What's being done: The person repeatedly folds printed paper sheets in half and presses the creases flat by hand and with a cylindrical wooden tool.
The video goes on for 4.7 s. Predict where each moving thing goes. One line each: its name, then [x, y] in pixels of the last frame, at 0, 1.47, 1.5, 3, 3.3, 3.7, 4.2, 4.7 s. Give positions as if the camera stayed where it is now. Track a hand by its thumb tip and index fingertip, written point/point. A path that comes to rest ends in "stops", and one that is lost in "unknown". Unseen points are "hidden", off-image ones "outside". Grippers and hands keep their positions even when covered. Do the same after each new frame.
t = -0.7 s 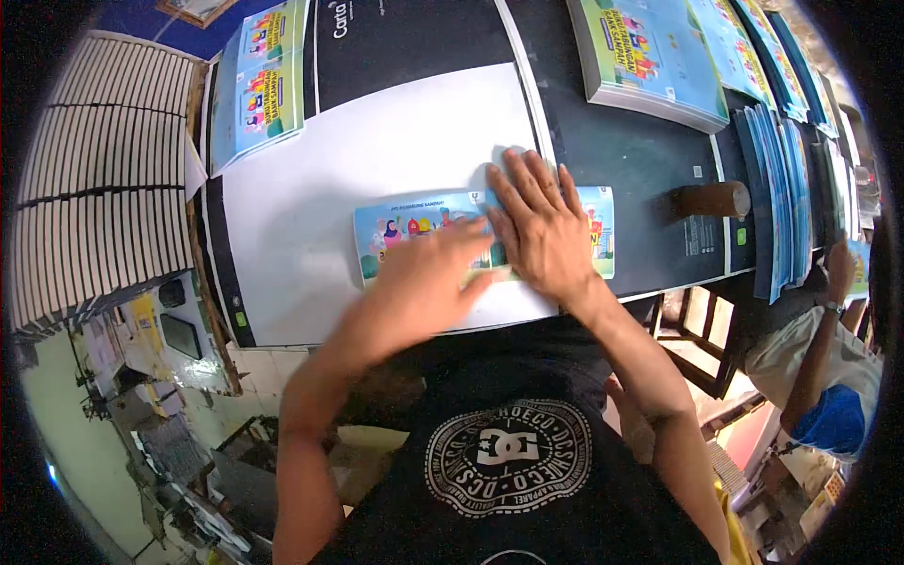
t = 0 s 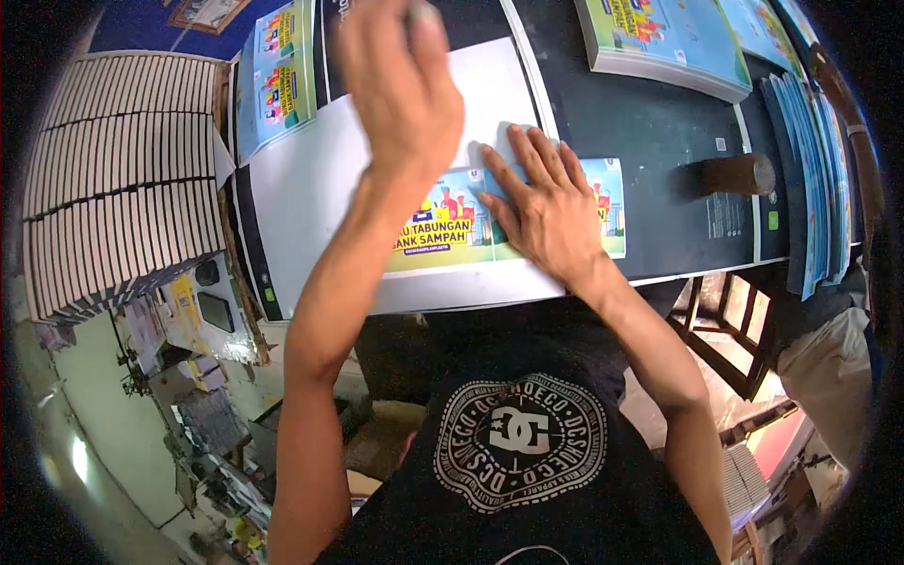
folded blue and green printed sheet: [494, 216] [493, 215] [497, 215] [487, 191] stops
cylindrical wooden tool: [736, 175] [736, 175] [736, 175] [736, 175] [718, 173] [568, 328] [743, 299] [676, 294]
left hand: [443, 28]/[434, 3] [418, 58]/[386, 26] [443, 52]/[412, 19] [459, 235]/[450, 209] [500, 206]/[479, 161] [494, 193]/[483, 144] [494, 191]/[485, 143] [488, 189]/[482, 142]
right hand: [491, 195]/[494, 147] [489, 199]/[514, 141] [488, 205]/[521, 135] [779, 171]/[804, 151] [745, 146]/[741, 139] [606, 492]/[564, 398] [811, 306]/[788, 294] [791, 330]/[739, 298]

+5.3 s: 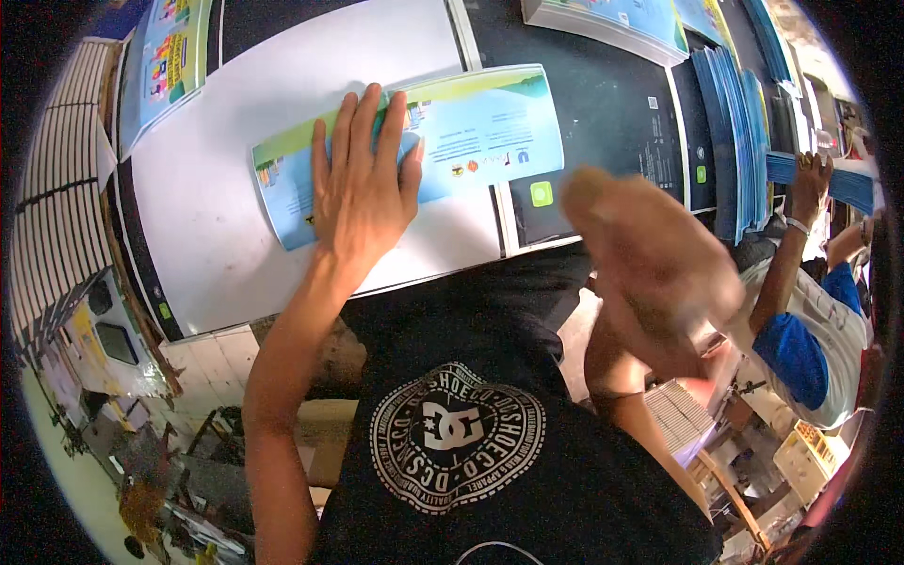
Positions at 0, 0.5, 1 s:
cylindrical wooden tool: [636, 254] [587, 185] [597, 171]
right hand: [673, 306]/[614, 264] [634, 188]/[581, 175] [617, 151]/[600, 152]

